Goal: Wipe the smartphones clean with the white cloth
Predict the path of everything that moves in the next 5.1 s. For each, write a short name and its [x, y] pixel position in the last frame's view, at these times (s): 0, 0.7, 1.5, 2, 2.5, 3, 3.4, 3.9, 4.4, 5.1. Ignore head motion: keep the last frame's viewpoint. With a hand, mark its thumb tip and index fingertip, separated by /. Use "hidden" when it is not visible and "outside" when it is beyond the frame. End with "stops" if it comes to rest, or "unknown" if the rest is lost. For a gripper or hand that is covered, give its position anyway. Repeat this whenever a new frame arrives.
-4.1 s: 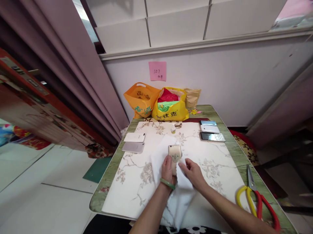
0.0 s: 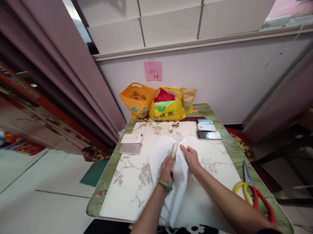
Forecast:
white cloth: [176, 178] [178, 180] [179, 176] [184, 180] [189, 181] [186, 183] [184, 182] [183, 183] [182, 183] [182, 176]
left hand: [173, 158]/[175, 157] [172, 156]/[170, 153] [168, 158]/[166, 155] [167, 156]/[167, 153] [170, 156]/[169, 154] [169, 155]/[171, 155] [170, 156]/[171, 155] [171, 157]/[171, 153] [172, 158]/[170, 153] [174, 162]/[172, 158]
right hand: [181, 146]/[182, 152] [181, 152]/[183, 154] [196, 151]/[199, 149] [190, 180]/[186, 167] [214, 161]/[216, 163] [201, 149]/[200, 152] [183, 154]/[187, 147] [180, 144]/[182, 148] [183, 146]/[183, 148] [181, 146]/[180, 145]

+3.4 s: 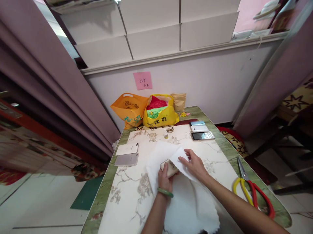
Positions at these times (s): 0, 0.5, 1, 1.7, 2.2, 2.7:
white cloth: [185, 187] [185, 189] [184, 188] [182, 181] [181, 180] [184, 188]
left hand: [168, 162]/[170, 160] [169, 163]/[169, 159] [170, 163]/[168, 159] [173, 168]/[171, 164] [169, 166]/[166, 162] [172, 166]/[172, 164]
right hand: [181, 158]/[184, 151] [177, 148]/[180, 152] [180, 150]/[181, 152] [178, 151]/[177, 149] [187, 145]/[179, 150] [178, 149]/[176, 153]

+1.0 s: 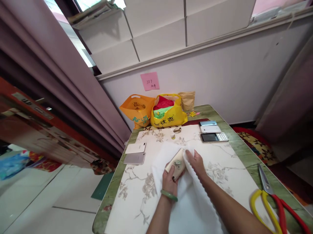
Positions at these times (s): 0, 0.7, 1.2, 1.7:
white cloth: [188, 194] [187, 186] [186, 185] [189, 193]
left hand: [174, 166]/[173, 161] [177, 171]/[175, 166] [173, 169]/[170, 164] [176, 168]/[177, 167]
right hand: [186, 152]/[187, 154] [184, 153]/[183, 151] [194, 147]/[185, 151] [184, 151]/[182, 154]

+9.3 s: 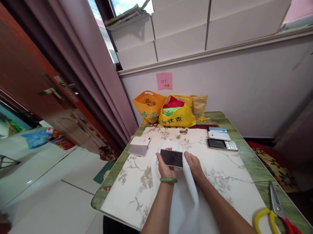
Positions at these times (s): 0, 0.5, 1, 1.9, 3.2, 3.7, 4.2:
gold smartphone with ring holder and white front: [171, 159] [177, 175] [173, 173] [171, 170] hidden hidden [172, 184]
white cloth: [183, 192] [184, 200] [180, 197] [180, 194] [172, 192] [176, 197] [177, 201]
left hand: [157, 154]/[168, 150] [163, 155]/[171, 157] stops
right hand: [186, 153]/[184, 160] [196, 150]/[192, 153] [177, 159]/[179, 163] [194, 155]/[187, 163] [182, 179]/[183, 177] [175, 161]/[177, 164] [173, 156]/[176, 158]

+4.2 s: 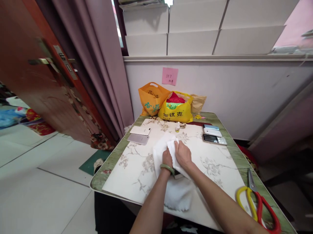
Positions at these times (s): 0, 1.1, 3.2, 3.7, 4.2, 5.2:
gold smartphone with ring holder and white front: [175, 166] [174, 155] [175, 160] [178, 160] [175, 144] [181, 148]
white cloth: [178, 181] [176, 183] [179, 181] [182, 178] [183, 168] [182, 166]
left hand: [171, 145]/[174, 151] [166, 143]/[172, 153] [166, 144]/[174, 150] [175, 144]/[178, 152] [169, 132]/[172, 136] [178, 138]/[175, 146]
right hand: [176, 144]/[177, 147] [180, 160]/[182, 163] [178, 150]/[177, 149] [182, 147]/[181, 152] [182, 146]/[181, 151] [191, 139]/[187, 145]

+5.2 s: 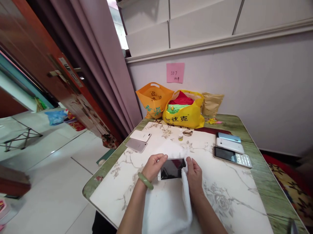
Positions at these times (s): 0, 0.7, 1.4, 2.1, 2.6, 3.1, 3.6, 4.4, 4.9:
gold smartphone with ring holder and white front: [173, 169] [176, 161] [179, 155] [171, 167] [169, 164] [170, 155] [167, 168] [176, 169] [165, 158]
white cloth: [170, 195] [176, 195] [174, 195] [172, 198] [174, 201] [175, 201] [167, 199] [174, 202] [173, 204]
left hand: [169, 156]/[165, 167] [170, 156]/[169, 166] [167, 155]/[169, 159] [170, 159]/[172, 164] [166, 155]/[169, 161] [165, 154]/[168, 155] [160, 159]/[159, 162] [176, 163]/[176, 163] [161, 156]/[161, 155]
right hand: [188, 159]/[184, 164] [187, 159]/[181, 160] [184, 161]/[180, 161] [179, 164]/[178, 168] [176, 164]/[175, 168] [176, 163]/[178, 158] [182, 162]/[179, 164] [187, 160]/[181, 160] [175, 166]/[172, 168]

